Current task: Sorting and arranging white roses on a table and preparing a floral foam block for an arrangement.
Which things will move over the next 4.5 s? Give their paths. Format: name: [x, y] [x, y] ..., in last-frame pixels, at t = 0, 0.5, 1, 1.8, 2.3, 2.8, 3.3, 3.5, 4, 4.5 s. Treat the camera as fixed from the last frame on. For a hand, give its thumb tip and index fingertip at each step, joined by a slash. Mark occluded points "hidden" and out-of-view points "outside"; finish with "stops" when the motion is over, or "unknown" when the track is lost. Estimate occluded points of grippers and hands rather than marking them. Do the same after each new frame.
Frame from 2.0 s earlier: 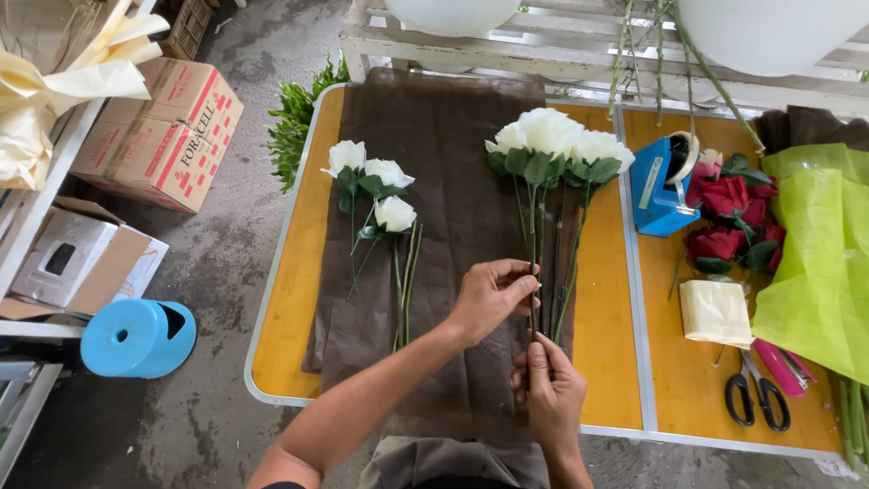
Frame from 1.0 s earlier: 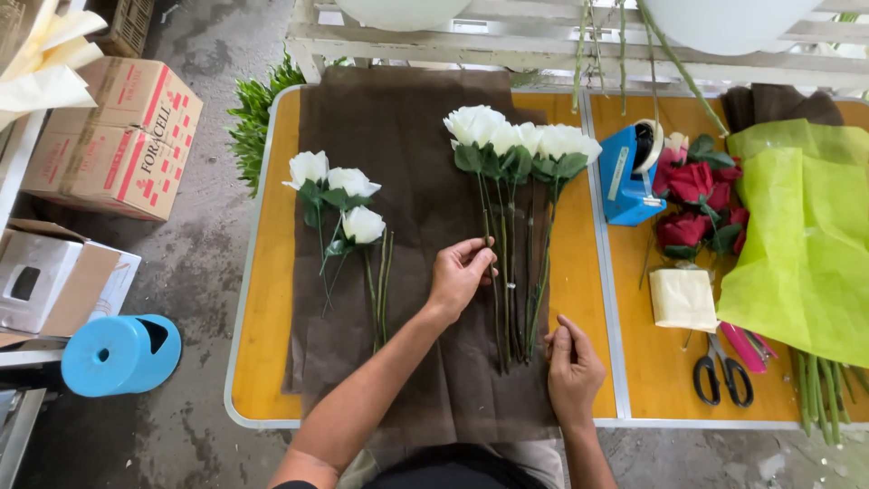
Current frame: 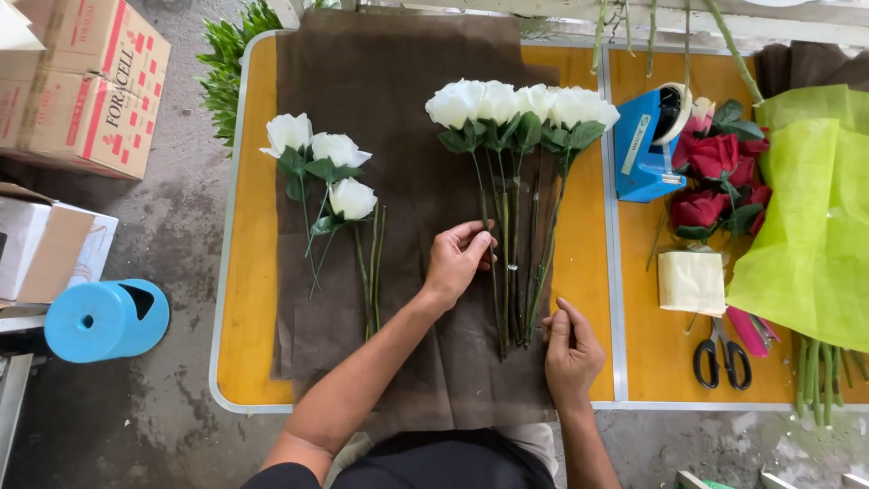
white rose with long stem: [466, 134] [465, 124] [428, 166] [491, 133] [452, 143] stops
white rose: [333, 166] [333, 166] [333, 166] [333, 166] [333, 166] [333, 166] [333, 166] [333, 166] [326, 147] [275, 160]
left hand: [487, 233]/[496, 223] [499, 247]/[508, 237] [457, 204]/[458, 219] [500, 236]/[503, 230] [480, 216]/[469, 189] [479, 214]/[470, 189] [483, 222]/[464, 200] [397, 212]/[405, 198] [315, 205]/[321, 211] [292, 208]/[299, 206]
right hand: [559, 317]/[558, 301] [498, 303]/[510, 267] [484, 330]/[487, 301] [501, 295]/[502, 266] [565, 296]/[568, 279] [562, 297]/[564, 281] [569, 294]/[566, 283] [569, 292]/[567, 281] [576, 297]/[577, 286] [356, 310]/[358, 287]

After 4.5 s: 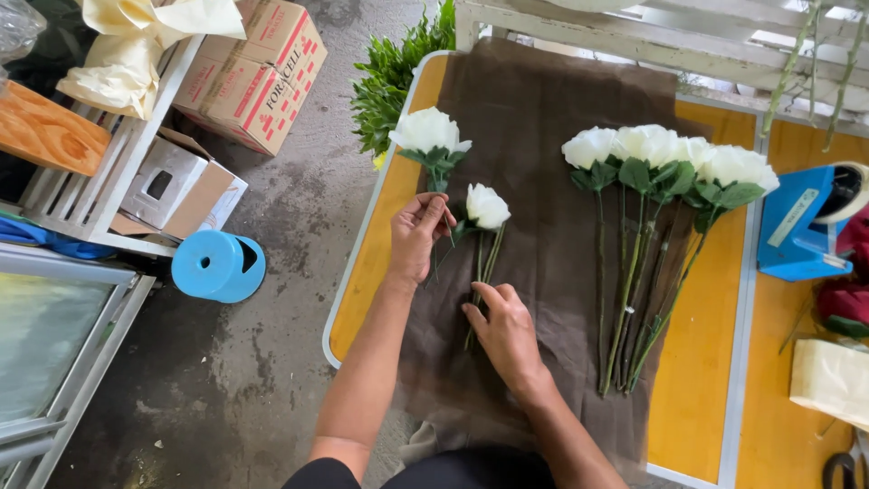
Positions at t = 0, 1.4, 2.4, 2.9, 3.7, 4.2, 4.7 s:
white rose: [434, 155] [596, 77] [635, 104] [664, 120] [645, 148] [634, 156] [638, 160]
green stem stick: [479, 278] [586, 293] [583, 298] [584, 300] [602, 298] stops
left hand: [440, 199]/[444, 199] [633, 188]/[642, 180] [632, 224]/[638, 215] [640, 237]/[648, 227] [645, 226]/[651, 222] [640, 230]/[638, 239] [636, 229]/[629, 239]
right hand: [468, 306]/[474, 285] [569, 322]/[575, 306] [573, 322]/[586, 305] [574, 325]/[586, 306] [579, 331]/[594, 310] stops

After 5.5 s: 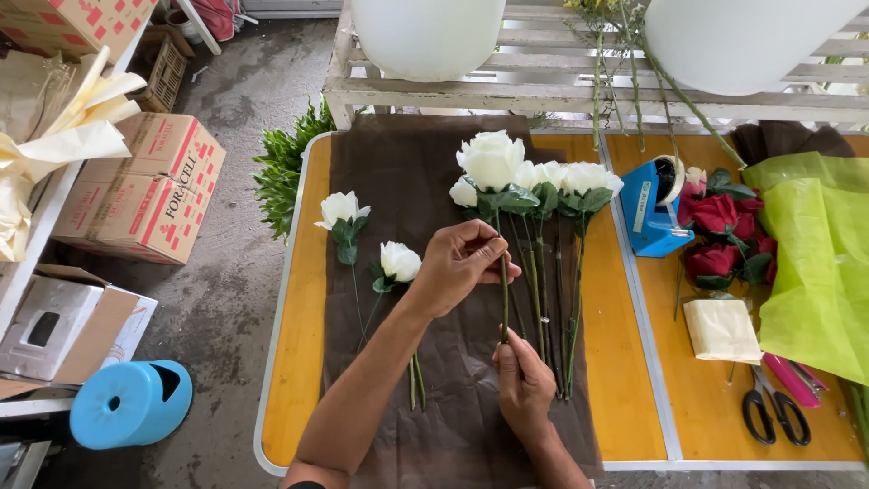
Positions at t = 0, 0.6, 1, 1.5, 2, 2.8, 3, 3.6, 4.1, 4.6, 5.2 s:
white rose: [496, 197] [539, 198] [567, 195] stops
white rose: [344, 230] [344, 230] [344, 230] [344, 230] [344, 230] [344, 230] [350, 232] [351, 187] [354, 172] [363, 169] [364, 167]
green stem stick: [505, 312] [536, 325] [573, 316] [573, 313] hidden hidden hidden hidden hidden hidden hidden
thick green stem stick: [411, 378] [411, 378] [411, 378] [411, 378] [411, 378] [411, 378] [411, 378] [403, 346] [455, 325] [471, 333] [471, 333]
thin green stem stick: [420, 378] [420, 378] [420, 378] [420, 378] [420, 378] [393, 345] [439, 332] [459, 320] [459, 320] [459, 320] [460, 332]
left hand: [505, 246]/[503, 255] [523, 259]/[532, 242] [469, 210]/[473, 191] [471, 211]/[476, 193] [424, 197]/[430, 178] [351, 260]/[338, 266] [361, 265]/[357, 272] [357, 224]/[358, 231] [362, 211]/[365, 218] [371, 200]/[369, 217] [372, 199]/[374, 214]
right hand: [504, 352]/[504, 329] [528, 356]/[526, 343] [573, 325]/[575, 321] [568, 318]/[572, 314] [573, 319]/[583, 306] [427, 349]/[418, 339] [473, 339]/[467, 321] [424, 360]/[428, 344] [473, 358]/[475, 342] [485, 350]/[495, 336] [484, 355]/[487, 356]

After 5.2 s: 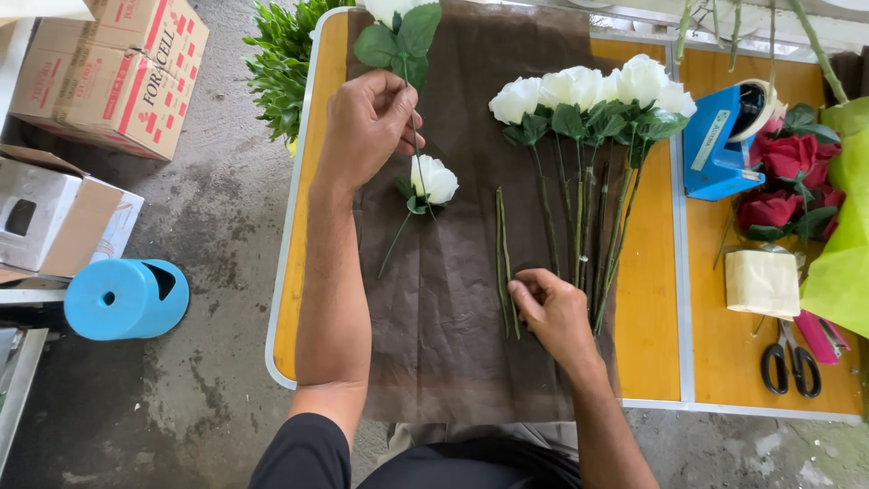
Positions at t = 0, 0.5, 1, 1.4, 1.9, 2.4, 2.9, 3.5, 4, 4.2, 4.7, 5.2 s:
white rose: [402, 48] outside outside outside outside outside outside outside outside outside outside outside
thick green stem stick: [500, 264] [489, 253] [559, 246] [586, 266] [575, 267] [576, 267] [578, 268] [575, 266] [578, 266] [575, 265] [592, 264] [581, 262]
left hand: [411, 91]/[412, 111] [424, 95]/[429, 74] [525, 121]/[531, 92] [553, 134]/[551, 115] [564, 144]/[557, 136] [575, 152]/[574, 147] [594, 168]/[583, 182] [597, 170]/[584, 183] [595, 169]/[580, 186] [592, 167]/[581, 182] [592, 168]/[576, 186] [586, 159]/[573, 175]
right hand: [512, 287]/[514, 287] [493, 275]/[494, 256] [566, 273]/[563, 252] [588, 293]/[585, 275] [578, 295]/[574, 277] [579, 297]/[575, 278] [581, 300]/[582, 279] [576, 303]/[573, 282] [579, 300]/[584, 279] [577, 300]/[578, 277] [576, 287]/[591, 269] [571, 290]/[580, 265]

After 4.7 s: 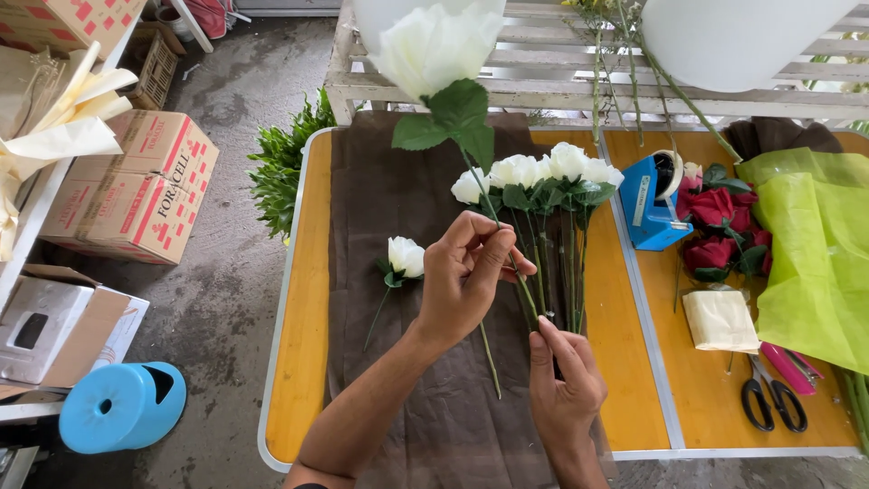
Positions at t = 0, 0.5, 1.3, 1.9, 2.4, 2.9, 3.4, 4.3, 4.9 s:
white rose: [449, 120] [453, 109] [469, 117] [477, 135] [497, 148] [518, 172] [511, 166] [614, 180] [598, 173]
thick green stem stick: [534, 315] [526, 314] [520, 313] [525, 313] [525, 310] [530, 312] [532, 314] [607, 356] [597, 317]
left hand: [509, 237]/[501, 252] [506, 231]/[500, 243] [503, 224]/[503, 226] [513, 232]/[501, 241] [524, 238]/[511, 247] [531, 248]/[518, 259] [527, 243]/[516, 255] [537, 249]/[541, 230] [468, 201]/[476, 185]
right hand: [534, 339]/[543, 321] [530, 343]/[534, 319] [519, 340]/[525, 315] [526, 337]/[528, 314] [526, 328]/[523, 310] [530, 328]/[521, 317] [532, 327]/[523, 315] [613, 332]/[605, 334] [603, 288]/[595, 290]

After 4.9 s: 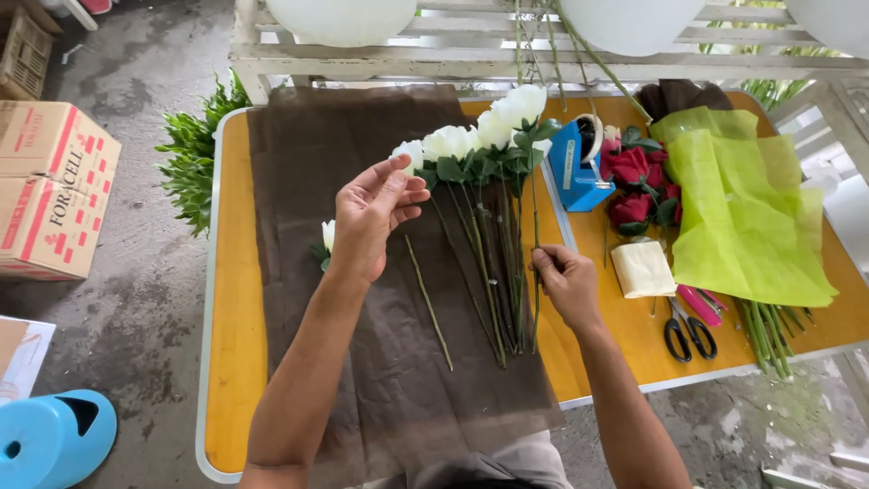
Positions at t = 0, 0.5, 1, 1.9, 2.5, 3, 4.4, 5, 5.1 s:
white rose: [326, 247] hidden hidden [362, 254] [409, 259] [402, 272] [441, 138] [454, 137] [454, 137]
thin green stem stick: [428, 302] [428, 302] [428, 302] [420, 296] [472, 264] [494, 278] [485, 270] stops
left hand: [398, 173]/[405, 156] [379, 167]/[386, 153] [366, 163]/[373, 148] [352, 264]/[336, 277] [401, 280]/[379, 292] [388, 305]/[389, 321] [476, 201]/[486, 183] stops
right hand: [539, 250]/[532, 253] [529, 256]/[525, 262] [529, 258]/[525, 261] [427, 311]/[421, 289] [466, 285]/[473, 264] [473, 297]/[475, 282] stops

